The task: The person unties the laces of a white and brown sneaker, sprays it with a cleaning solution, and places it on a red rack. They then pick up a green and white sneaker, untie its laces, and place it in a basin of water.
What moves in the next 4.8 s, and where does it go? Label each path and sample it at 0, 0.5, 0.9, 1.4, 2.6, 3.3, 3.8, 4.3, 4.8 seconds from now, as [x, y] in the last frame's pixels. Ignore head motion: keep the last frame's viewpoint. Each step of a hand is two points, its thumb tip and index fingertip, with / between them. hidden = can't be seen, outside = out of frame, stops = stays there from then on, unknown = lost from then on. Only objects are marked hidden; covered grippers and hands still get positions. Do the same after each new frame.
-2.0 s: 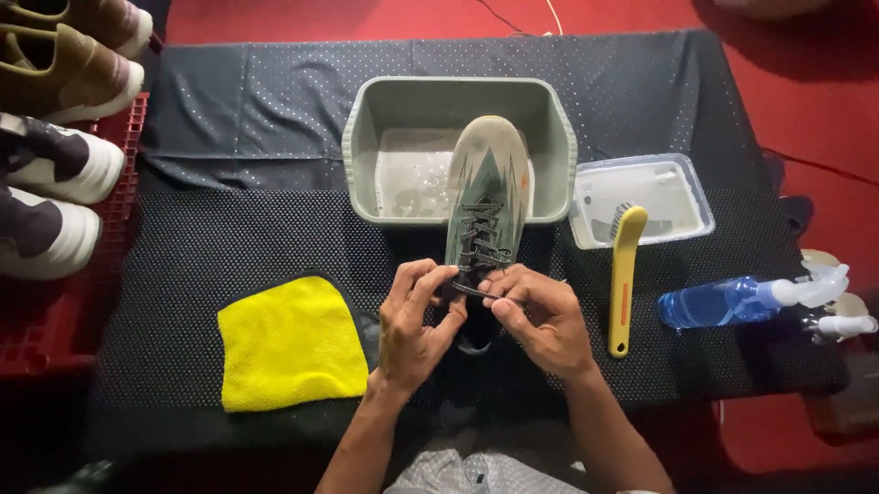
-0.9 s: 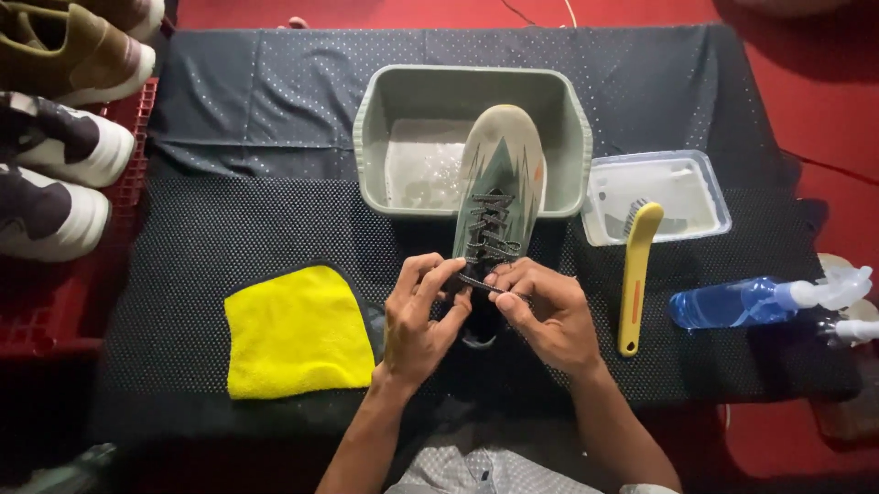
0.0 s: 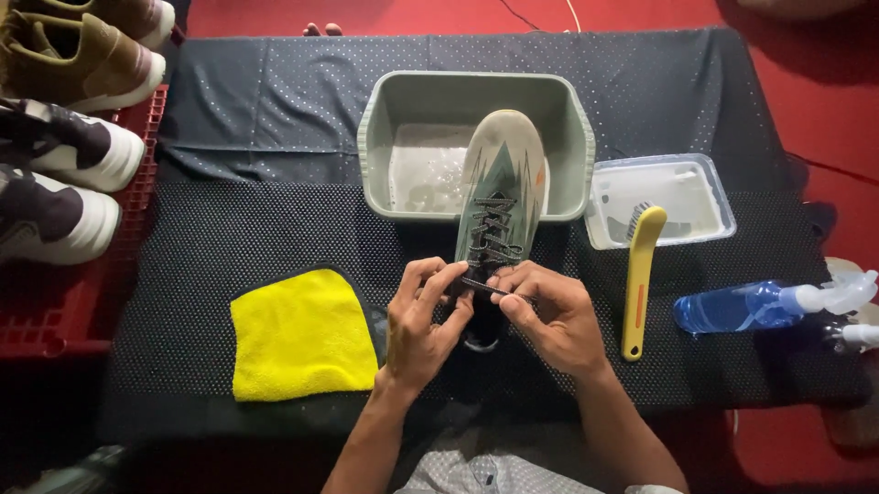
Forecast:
green and white sneaker: [499, 222] [500, 223] [506, 229] [502, 226] [513, 227] [501, 223] [503, 224] [501, 226] [467, 216]
dark shoelace: [489, 251] [497, 252] [507, 261] [500, 256] [516, 258] [501, 250] [500, 243] [504, 247] [484, 240]
left hand: [466, 290]/[465, 262] [465, 296]/[473, 270] [479, 305]/[486, 281] [468, 293]/[477, 272] [490, 300]/[497, 286] [479, 283]/[489, 261] [479, 273]/[481, 269] [481, 285]/[463, 218] [447, 274]/[424, 214]
right hand: [502, 297]/[512, 320] [535, 281]/[525, 305] [540, 295]/[554, 315] [517, 292]/[527, 284] [505, 288]/[497, 292] [559, 371]/[542, 325] [516, 273]/[521, 257] [542, 246]/[535, 244] [546, 246]/[554, 221]

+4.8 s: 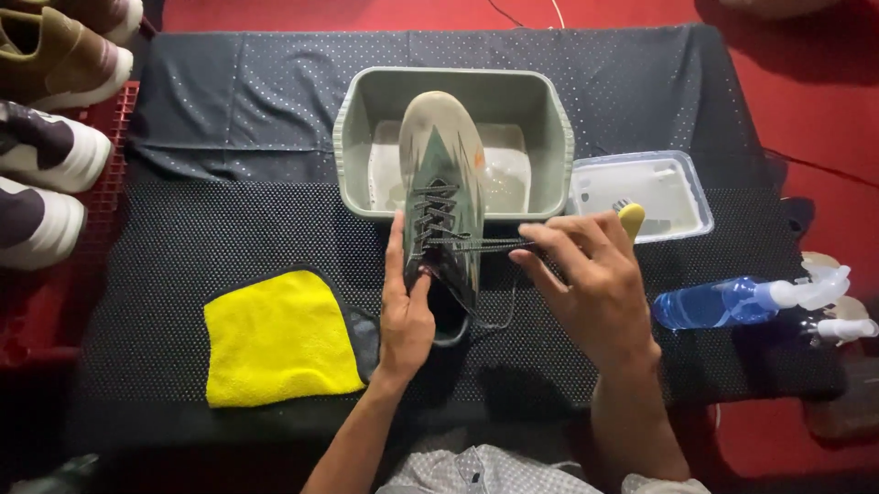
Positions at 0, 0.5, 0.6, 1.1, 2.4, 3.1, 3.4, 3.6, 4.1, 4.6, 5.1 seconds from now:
right hand: [519, 246]/[527, 221] [482, 251]/[488, 255] [494, 250]/[500, 255] [468, 263]/[476, 264] [477, 273]/[481, 277] [610, 248]/[589, 243] [468, 264]/[474, 237] [444, 269]/[443, 264] [482, 295]/[481, 304] [460, 249]/[454, 251] [434, 266]/[433, 252]

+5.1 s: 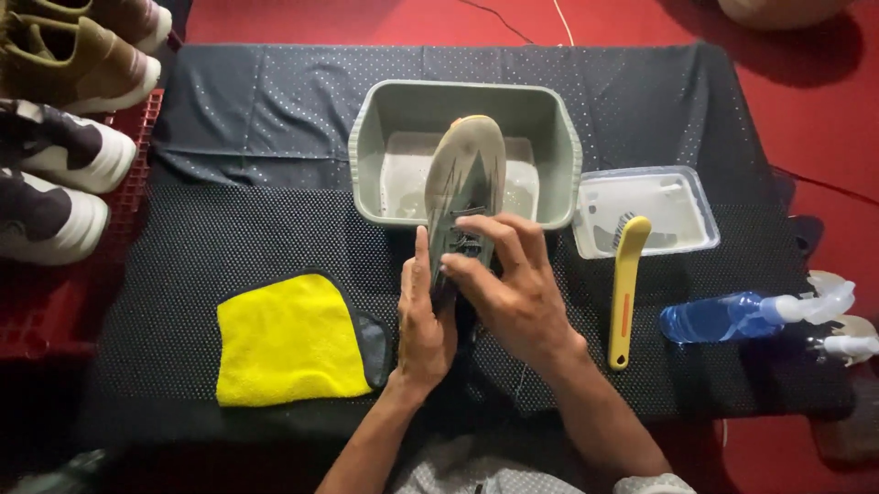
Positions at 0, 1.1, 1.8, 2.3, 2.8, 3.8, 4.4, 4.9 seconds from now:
green and white sneaker: [463, 226] [479, 237] [455, 224] [460, 226] [447, 226] [442, 225] [443, 225] [450, 230]
dark shoelace: [466, 240] [483, 262] [465, 248] [467, 248] [445, 236] [441, 241] [443, 249] [453, 249]
left hand: [446, 286]/[419, 229] [445, 286]/[423, 229] [445, 287]/[413, 229] [464, 289]/[416, 232] [432, 268]/[406, 224] [434, 275]/[404, 229] [443, 274]/[405, 218] [427, 284]/[402, 223]
right hand: [444, 269]/[444, 255] [586, 260]/[560, 284] [453, 297]/[467, 263] [422, 376]/[420, 372] [458, 294]/[468, 263] [432, 358]/[422, 338] [464, 251]/[460, 243] [494, 263]/[497, 247]

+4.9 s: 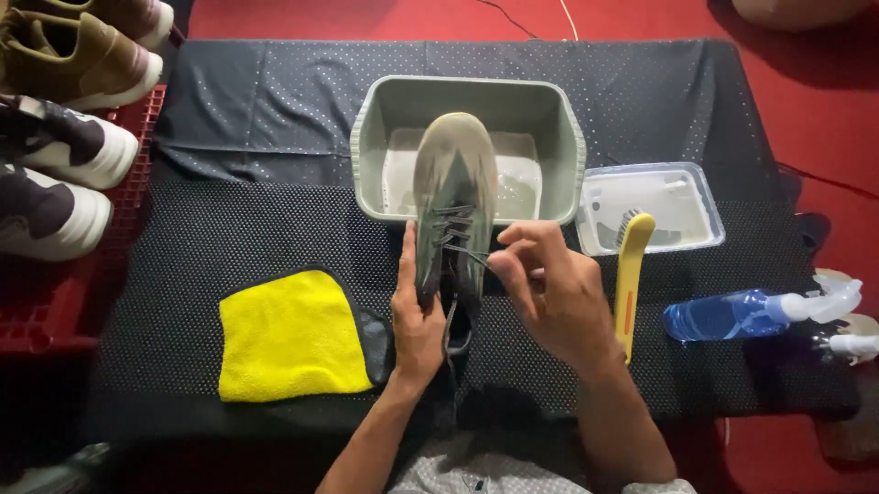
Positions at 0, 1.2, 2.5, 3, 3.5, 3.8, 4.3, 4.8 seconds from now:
green and white sneaker: [453, 228] [449, 226] [452, 226] [427, 223] [450, 226] [479, 237] [456, 227] [463, 230]
dark shoelace: [456, 247] [452, 241] [453, 241] [455, 244] [448, 237] [476, 267] [459, 241] [462, 252]
left hand: [430, 282]/[405, 221] [431, 276]/[403, 225] [424, 278]/[403, 227] [412, 272]/[385, 226] [425, 280]/[403, 224] [453, 285]/[425, 232] [429, 278]/[407, 220] [433, 279]/[407, 217]
right hand: [498, 262]/[501, 246] [472, 262]/[453, 252] [455, 262]/[461, 249] [726, 274]/[673, 340] [439, 263]/[454, 254] [471, 282]/[486, 301] [478, 243]/[475, 233] [453, 286]/[464, 281]

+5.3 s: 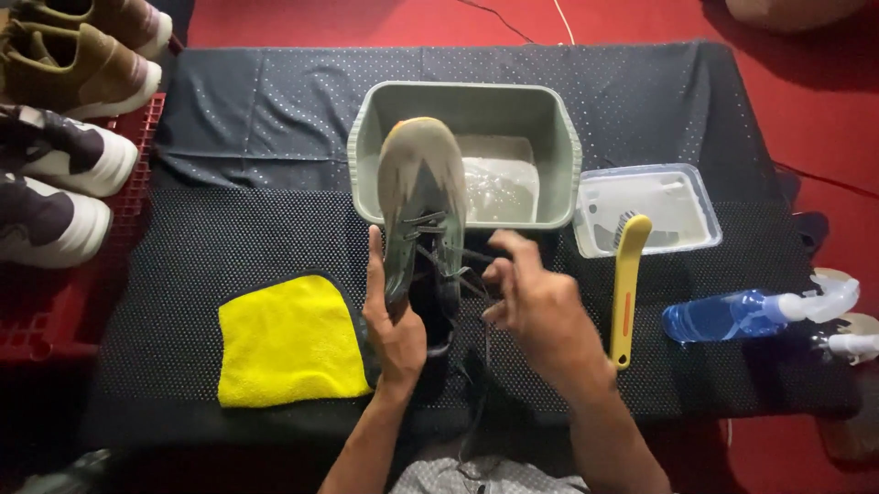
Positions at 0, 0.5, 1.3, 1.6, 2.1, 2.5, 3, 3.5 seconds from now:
green and white sneaker: [423, 232] [384, 224] [452, 236] [444, 233] [437, 231] [454, 240] [467, 246] [457, 236]
dark shoelace: [442, 255] [431, 247] [466, 291] [457, 251] [474, 265] [468, 311] [468, 286] [462, 262]
left hand: [387, 276]/[371, 231] [369, 266]/[342, 231] [417, 286]/[403, 233] [405, 274]/[399, 221] [409, 273]/[393, 228] [427, 290]/[406, 241] [432, 289]/[424, 242] [418, 291]/[406, 240]
right hand: [487, 280]/[489, 245] [634, 293]/[605, 305] [466, 251]/[456, 247] [583, 272]/[539, 297] [836, 425]/[772, 391] [452, 269]/[467, 256] [465, 278]/[469, 287] [462, 252]/[468, 243]

